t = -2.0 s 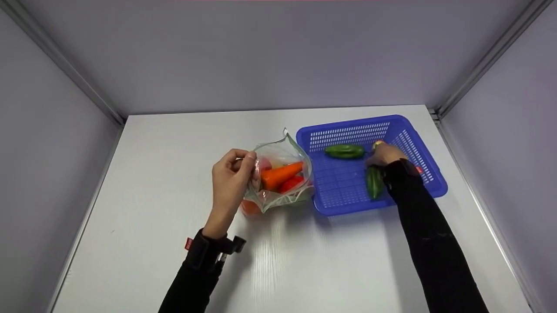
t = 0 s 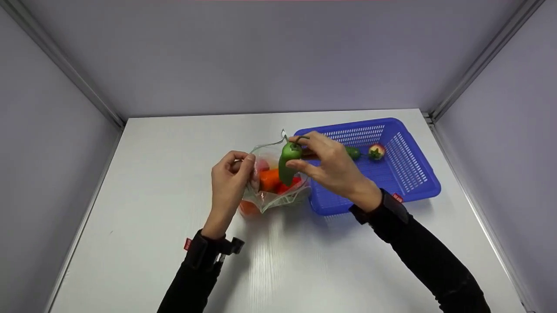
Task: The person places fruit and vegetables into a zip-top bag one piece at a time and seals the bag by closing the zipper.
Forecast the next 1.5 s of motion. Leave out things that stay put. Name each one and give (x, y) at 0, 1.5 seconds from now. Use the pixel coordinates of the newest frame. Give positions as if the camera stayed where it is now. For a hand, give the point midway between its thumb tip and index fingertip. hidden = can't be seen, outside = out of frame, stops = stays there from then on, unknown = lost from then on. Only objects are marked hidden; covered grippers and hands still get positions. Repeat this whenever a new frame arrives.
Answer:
long green pepper: (289, 163) (266, 185)
right hand: (288, 154) (260, 180)

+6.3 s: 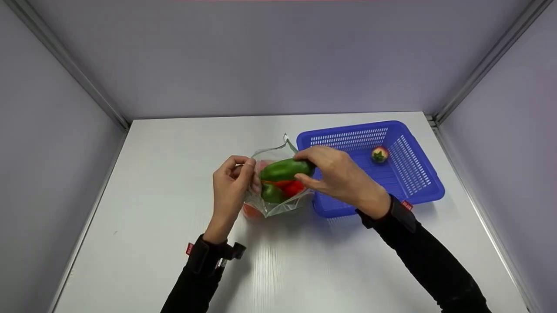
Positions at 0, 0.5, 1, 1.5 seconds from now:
long green pepper: (287, 170) (275, 173) (270, 177) (272, 172)
right hand: (293, 168) (270, 174) (264, 174) (305, 156)

